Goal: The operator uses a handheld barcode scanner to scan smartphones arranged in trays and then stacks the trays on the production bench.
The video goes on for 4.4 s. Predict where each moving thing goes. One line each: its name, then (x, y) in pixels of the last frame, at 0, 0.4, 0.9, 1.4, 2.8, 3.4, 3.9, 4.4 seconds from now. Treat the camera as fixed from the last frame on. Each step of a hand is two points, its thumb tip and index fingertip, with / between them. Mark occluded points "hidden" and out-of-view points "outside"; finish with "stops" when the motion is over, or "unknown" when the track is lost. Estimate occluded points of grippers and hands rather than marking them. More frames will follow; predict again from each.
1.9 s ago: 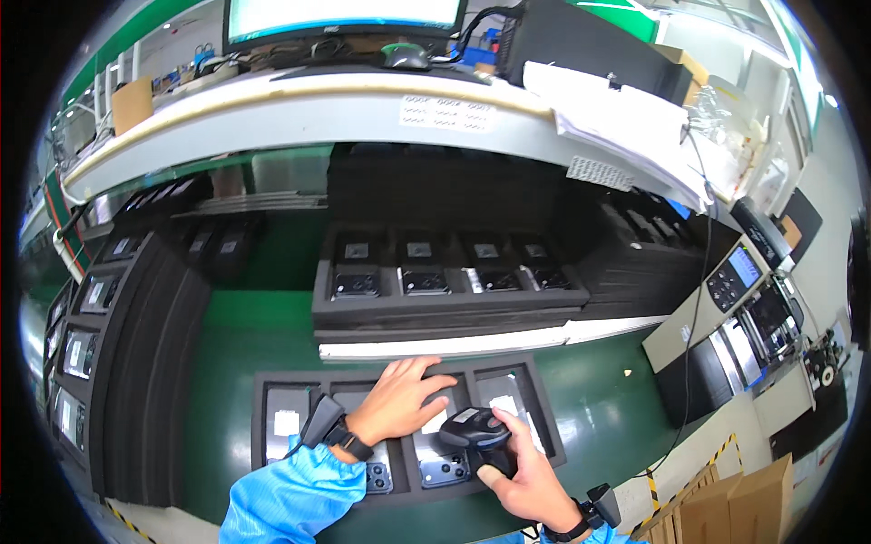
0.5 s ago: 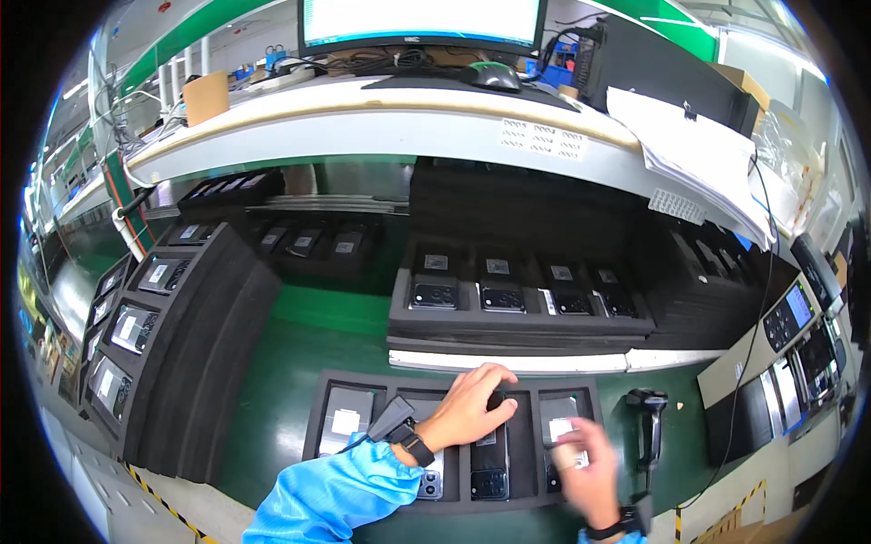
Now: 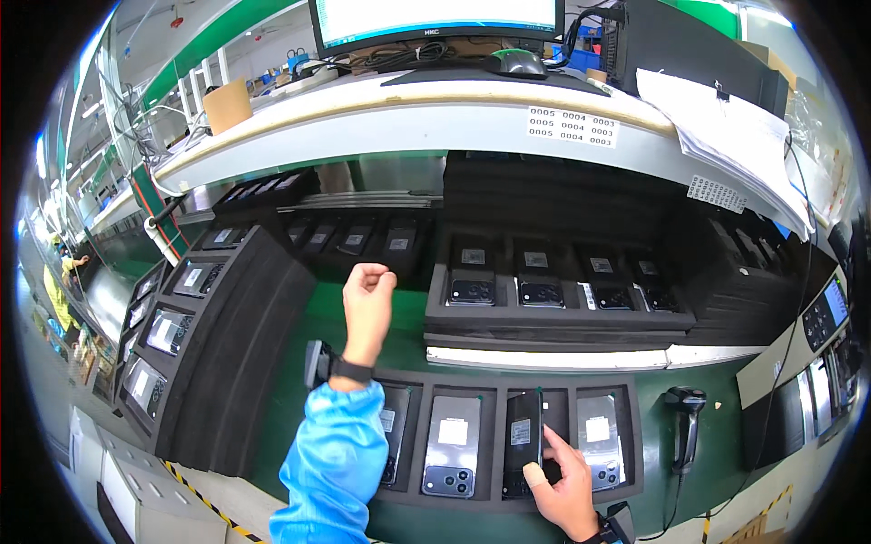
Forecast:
black foam phone tray: (340, 238) (354, 234) (350, 243) (356, 234) (167, 308) stops
left hand: (395, 279)/(389, 271) (426, 273)/(406, 257) (374, 277)/(357, 274) (349, 243)/(339, 239) (98, 375)/(97, 374) (495, 413)/(506, 375) (526, 412)/(529, 402) (524, 411)/(533, 396)
right hand: (527, 471)/(547, 429) (532, 465)/(548, 432) (528, 465)/(543, 432) (528, 462)/(543, 430) (538, 450)/(549, 425) (514, 462)/(537, 425) (716, 407)/(730, 394) (819, 371)/(810, 373)

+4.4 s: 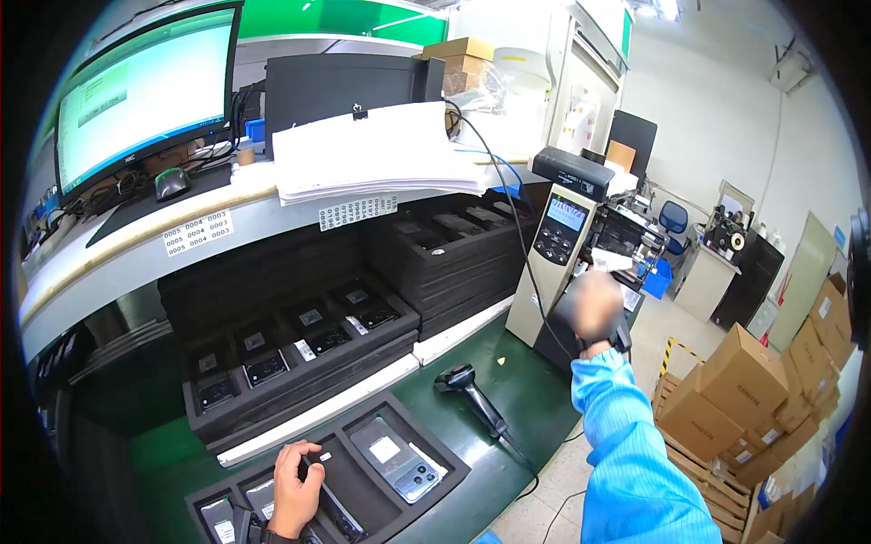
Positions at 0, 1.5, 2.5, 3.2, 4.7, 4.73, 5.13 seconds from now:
black handheld barcode scanner: (470, 393) (412, 444) (299, 526) (477, 389) (460, 381) (459, 381) (464, 387)
blue smartphone with white sticker: (267, 509) (267, 509) (267, 509) (267, 509) (279, 537) (278, 537) (277, 529)
white printed label: (610, 261) (371, 497) stops
left hand: (319, 469)/(317, 453) (270, 476)/(258, 456) (275, 466)/(267, 453) (294, 472)/(267, 456) (268, 462)/(266, 461) (268, 463)/(264, 461) (266, 475)/(269, 466)
right hand: (594, 270)/(586, 277) (420, 453)/(416, 453) (306, 534)/outside (478, 400)/(481, 397) (465, 389)/(470, 388) (465, 389)/(470, 388) (465, 399)/(468, 393)

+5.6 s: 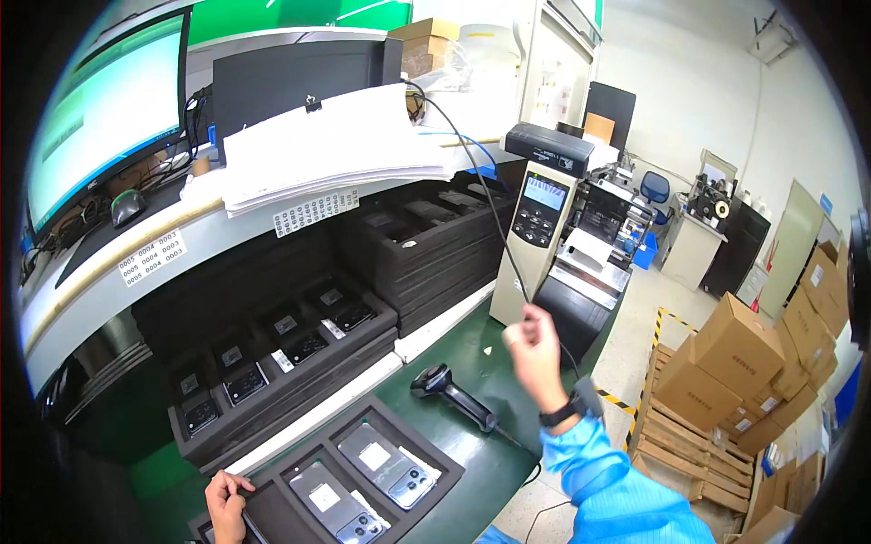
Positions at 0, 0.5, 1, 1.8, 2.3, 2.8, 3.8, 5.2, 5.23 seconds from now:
black handheld barcode scanner: (450, 393) (450, 393) (450, 393) (450, 393) (448, 373) outside (465, 367) stops
blue smartphone with white sticker: (253, 526) (256, 530) (259, 532) (292, 543) (286, 540) stops
white printed label: (588, 248) (586, 249) (596, 244) (319, 543) stops
left hand: (239, 500)/(233, 496) (240, 499)/(233, 496) (241, 499)/(237, 498) (270, 485)/(259, 466) (233, 494)/(217, 477) (196, 505)/(194, 497) (223, 514)/(209, 501) (223, 515)/(216, 526) (223, 515)/(216, 526)
right hand: (508, 330)/(521, 308) (568, 253)/(555, 247) (585, 256)/(577, 265) (355, 523)/(357, 518) (447, 392)/(445, 371) outside (465, 376)/(474, 367) stops

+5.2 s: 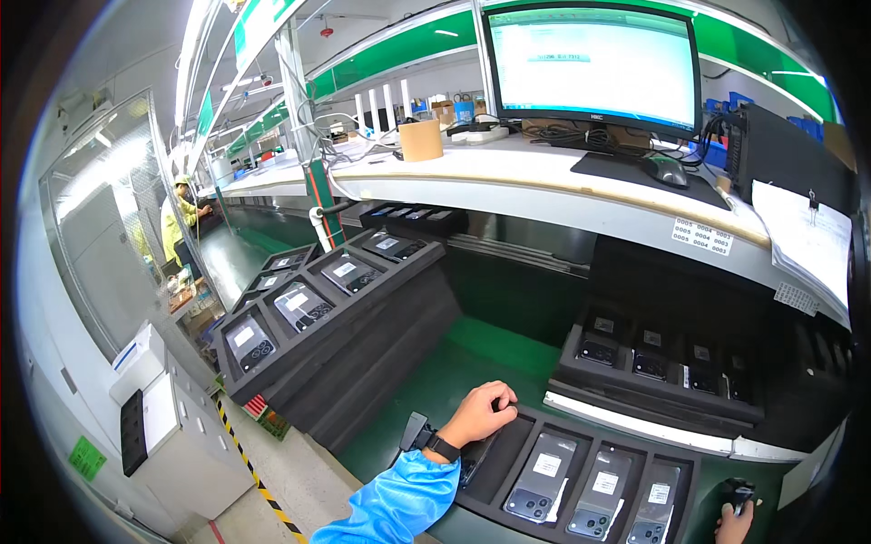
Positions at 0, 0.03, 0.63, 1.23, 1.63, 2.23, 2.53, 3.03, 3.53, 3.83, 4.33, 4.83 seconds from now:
black foam phone tray: (574, 480) (574, 480) (574, 480) (574, 480) (574, 480) (574, 480) (574, 480) (574, 480) (571, 483) (571, 481) (581, 479) (669, 401)
blue smartphone with white sticker: (478, 452) (477, 452) (479, 451) (479, 451) (479, 451) (477, 449) (477, 448) (476, 447) (601, 325) stops
white printed label: hidden hidden hidden hidden hidden hidden (776, 498) (483, 463) (622, 344) stops
left hand: (513, 411)/(497, 410) (513, 411)/(497, 410) (513, 411)/(502, 404) (512, 412)/(498, 409) (511, 408)/(510, 393) (492, 396)/(492, 391) (495, 396)/(491, 392) (506, 404)/(508, 392) (515, 417)/(514, 385) (464, 435)/(465, 397) (434, 458)/(435, 435) (530, 396)/(520, 367)
right hand: (730, 504)/(736, 505) (729, 504)/(736, 505) (729, 504)/(733, 506) (728, 504)/(733, 506) (742, 500)/(764, 491) unknown

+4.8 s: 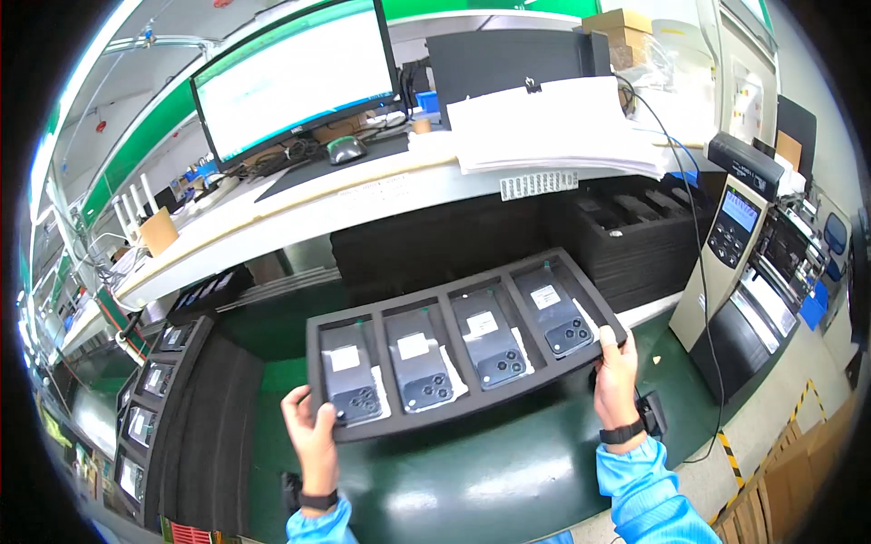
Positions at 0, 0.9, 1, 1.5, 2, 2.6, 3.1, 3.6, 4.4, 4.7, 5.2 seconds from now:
black foam phone tray: (457, 345) (452, 298) stops
black foam phone tray: (150, 403) (150, 403) (150, 403) (150, 403) (150, 403) (150, 403) (166, 395) (172, 390) (166, 410) (207, 474) (428, 515)
left hand: (330, 408)/(309, 387) (319, 331)/(329, 333) (318, 334)/(329, 335) (319, 344)/(331, 342) (337, 360)/(323, 352) (299, 473)/(285, 461) (124, 518)/(125, 510) (124, 476)/(131, 476) (194, 500)/(188, 481) outside outside
right hand: (605, 328)/(604, 317) (577, 282)/(573, 275) (576, 283)/(573, 276) (572, 296)/(581, 280) (582, 317)/(584, 308) (601, 306)/(606, 301) (561, 330)/(577, 310) (539, 364)/(541, 342) (422, 478)/(414, 468) (393, 404)/(377, 406) (597, 463)/(567, 436)

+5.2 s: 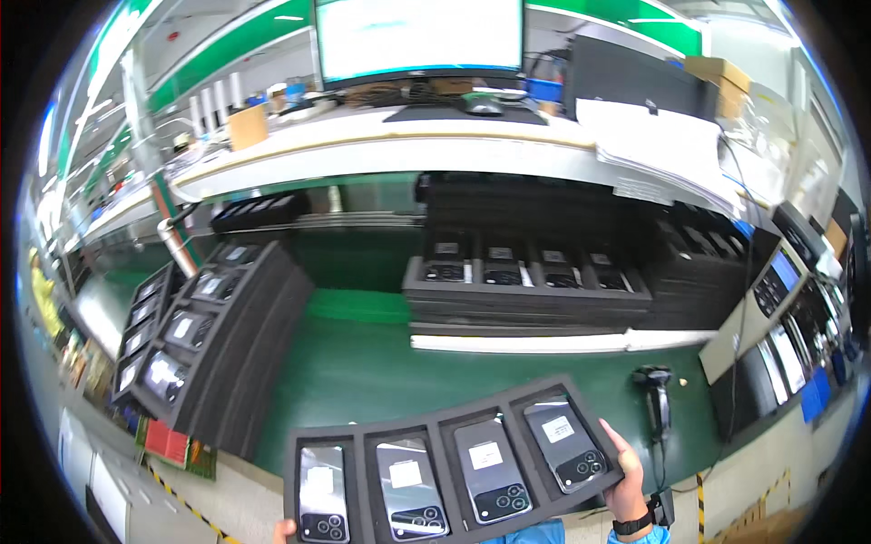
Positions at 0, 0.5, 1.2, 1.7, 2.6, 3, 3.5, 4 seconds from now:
black handheld barcode scanner: (656, 394) (656, 394) (656, 394) (654, 385) (638, 396) (649, 397) (648, 384) (643, 381)
black foam phone tray: (452, 473) (468, 420) (429, 408) (441, 404) stops
blue smartphone with white sticker: (563, 441) (563, 441) (563, 441) (563, 441) (563, 441) (563, 441) (538, 407) (539, 400)
left hand: (284, 519)/(310, 505) (305, 425)/(313, 422) (294, 421)/(292, 435) (462, 341)/(466, 327) (550, 387)/(556, 364) (557, 381)/(554, 364) (560, 367)/(547, 351) (562, 365)/(550, 352)
right hand: (628, 450)/(601, 424) (603, 448)/(597, 435) (584, 418)/(583, 392) (648, 389)/(673, 360) (636, 411)/(656, 372) (648, 409)/(665, 374) (643, 392)/(661, 364) (643, 387)/(660, 359)

